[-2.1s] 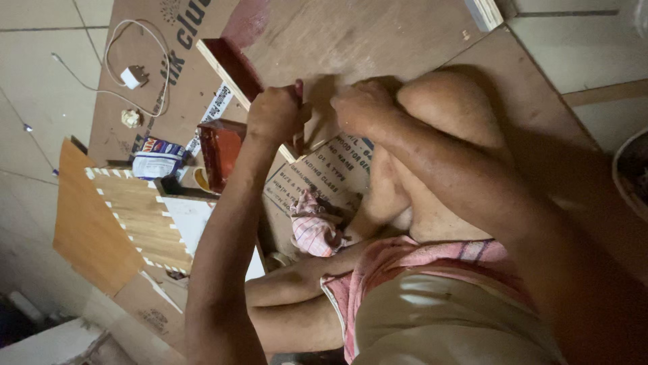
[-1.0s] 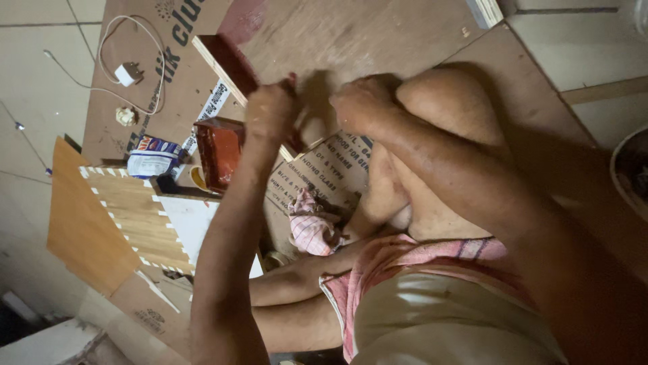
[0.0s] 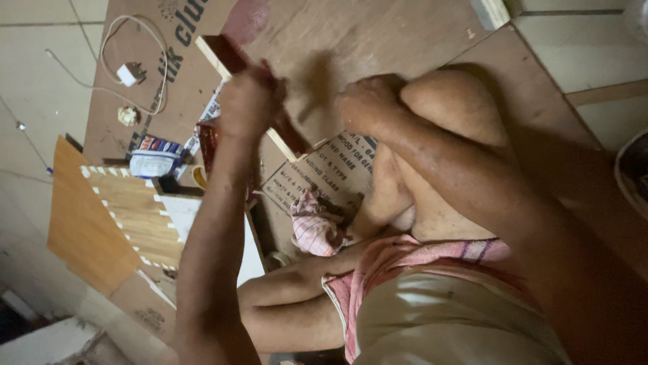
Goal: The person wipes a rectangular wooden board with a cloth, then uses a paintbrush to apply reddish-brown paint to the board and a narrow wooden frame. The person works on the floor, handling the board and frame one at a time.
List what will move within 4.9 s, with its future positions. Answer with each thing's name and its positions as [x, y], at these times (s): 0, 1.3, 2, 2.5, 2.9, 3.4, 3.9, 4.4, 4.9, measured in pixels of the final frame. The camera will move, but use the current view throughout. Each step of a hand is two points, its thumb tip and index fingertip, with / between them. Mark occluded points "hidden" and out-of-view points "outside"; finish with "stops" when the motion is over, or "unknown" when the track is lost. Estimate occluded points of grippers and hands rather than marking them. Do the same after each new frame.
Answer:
red-handled paintbrush: [270, 91] [270, 110] [183, 27] [190, 35] [192, 33] [209, 84] [218, 105] [221, 185] [216, 179]
left hand: [275, 83]/[262, 93] [280, 99]/[270, 112] [196, 9]/[192, 27] [174, 10]/[173, 24] [173, 13]/[177, 28] [205, 77]/[206, 86] [215, 132]/[212, 130] [219, 178]/[211, 176] [218, 185]/[214, 183]
right hand: [355, 119]/[357, 119] [356, 112]/[350, 107] [362, 114]/[357, 112] [362, 115]/[358, 110] [362, 113]/[359, 109] [363, 113]/[359, 106] [362, 106]/[356, 100] [363, 100]/[358, 93] [363, 99]/[358, 92]

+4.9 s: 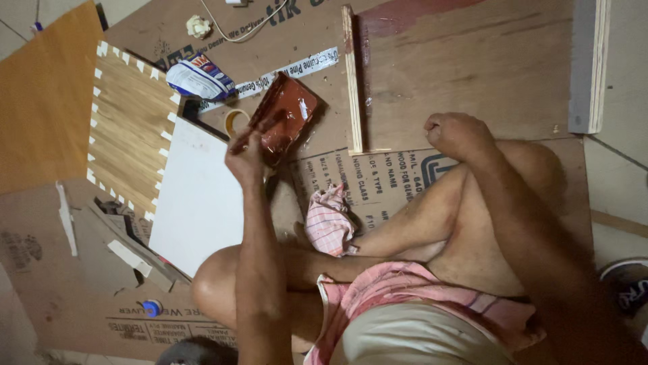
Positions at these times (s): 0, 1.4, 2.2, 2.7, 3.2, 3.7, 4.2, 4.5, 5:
red-handled paintbrush: [257, 130] [271, 134] [274, 133] [301, 78] [317, 28] [320, 58] [330, 100] [325, 87] [332, 145]
left hand: [256, 136]/[252, 132] [273, 132]/[271, 128] [273, 133]/[275, 133] [292, 74]/[289, 68] [318, 32]/[312, 30] [318, 56]/[314, 52] [328, 98]/[327, 94] [327, 97]/[323, 92] [331, 135]/[328, 130]
right hand: [434, 134]/[428, 127] [433, 132]/[430, 126] [433, 124]/[433, 117] [432, 120]/[434, 115] [433, 121]/[432, 118] stops

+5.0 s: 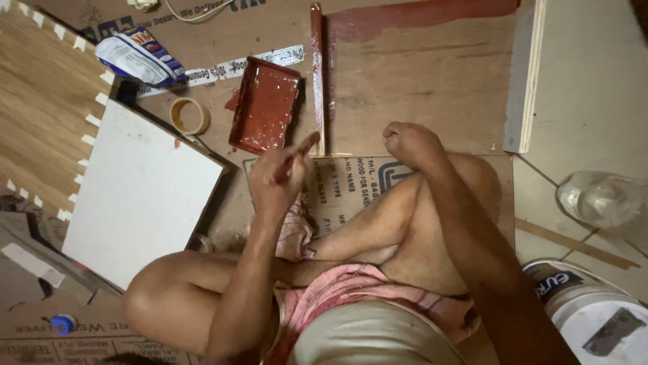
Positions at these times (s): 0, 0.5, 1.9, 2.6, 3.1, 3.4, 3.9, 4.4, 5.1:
red-handled paintbrush: [299, 154] [304, 113] [303, 173] [279, 164] [281, 163] [282, 158] [272, 116] [260, 32] [219, 84]
left hand: [298, 143]/[296, 137] [301, 115]/[299, 109] [306, 190]/[298, 188] [279, 163]/[277, 159] [277, 163]/[273, 160] [277, 162]/[274, 157] [268, 111]/[266, 106] [258, 29]/[259, 31] [226, 85]/[223, 87]

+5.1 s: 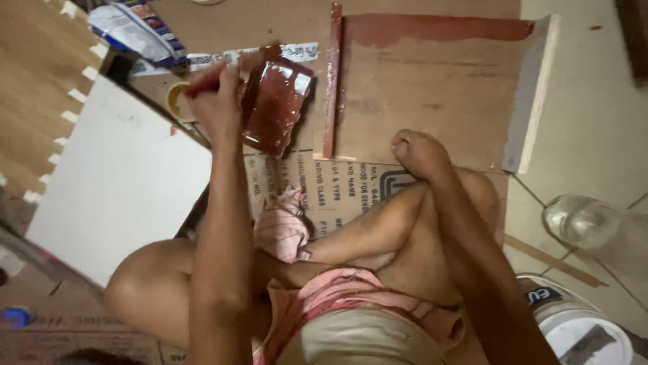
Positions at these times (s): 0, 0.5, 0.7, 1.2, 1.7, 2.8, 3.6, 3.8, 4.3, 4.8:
red-handled paintbrush: [233, 70] [246, 139] [245, 142] [299, 123] [376, 56] [410, 95] [457, 63] [392, 47] [456, 70] [380, 135]
left hand: [241, 72]/[237, 74] [253, 139]/[248, 133] [246, 146]/[242, 141] [292, 122]/[289, 118] [394, 60]/[390, 53] [403, 86]/[405, 81] [448, 63]/[446, 55] [405, 38]/[401, 32] [440, 74]/[436, 65] [390, 123]/[390, 121]
right hand: [397, 148]/[395, 145] [402, 152]/[395, 144] [403, 146]/[397, 140] [404, 153]/[397, 144] [402, 162]/[394, 153] [400, 161]/[392, 159] [400, 165]/[388, 154] [407, 163]/[396, 158] [407, 159]/[399, 160] [405, 163]/[398, 155]

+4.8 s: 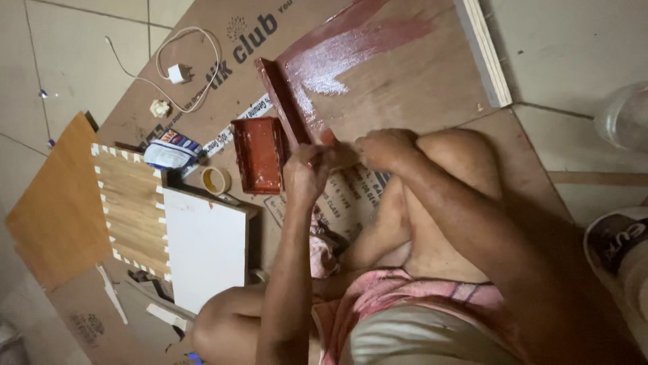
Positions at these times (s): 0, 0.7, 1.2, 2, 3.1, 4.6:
red-handled paintbrush: [319, 152] [312, 175] [298, 127] [321, 193] [238, 206] [225, 188]
rectangular tray of reddish-brown paint: [260, 155] [260, 155] [260, 155] [260, 155] [260, 155] [232, 165]
left hand: [322, 137]/[321, 135] [318, 170]/[320, 163] [302, 135]/[303, 125] [316, 216]/[316, 205] [238, 194]/[241, 191] [219, 187]/[221, 186]
right hand: [368, 158]/[364, 152] [369, 157]/[362, 148] [370, 153]/[360, 146] [370, 149]/[362, 141] [370, 141]/[365, 135] [278, 191]/[274, 160]

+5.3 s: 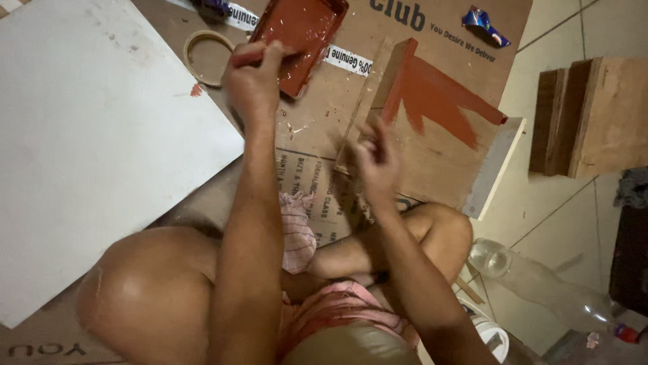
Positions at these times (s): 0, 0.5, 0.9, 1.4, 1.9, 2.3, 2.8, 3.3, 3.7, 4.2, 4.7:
red-handled paintbrush: [266, 54] [353, 63] [363, 62] [367, 48] [376, 51] [374, 51] [351, 83] [363, 73] [344, 81] [332, 129] [379, 52]
left hand: [279, 44]/[271, 49] [349, 50]/[349, 60] [367, 53]/[363, 70] [363, 48]/[362, 56] [376, 41]/[375, 60] [375, 41]/[375, 62] [361, 74]/[362, 83] [362, 71]/[362, 76] [343, 84]/[339, 97] [340, 122]/[336, 127] [392, 42]/[381, 52]
right hand: [358, 146]/[377, 119] [421, 147]/[438, 142] [421, 145]/[441, 140] [422, 144]/[440, 138] [421, 145]/[440, 139] [421, 145]/[438, 139] [419, 143]/[437, 136] [419, 145]/[436, 138] stops

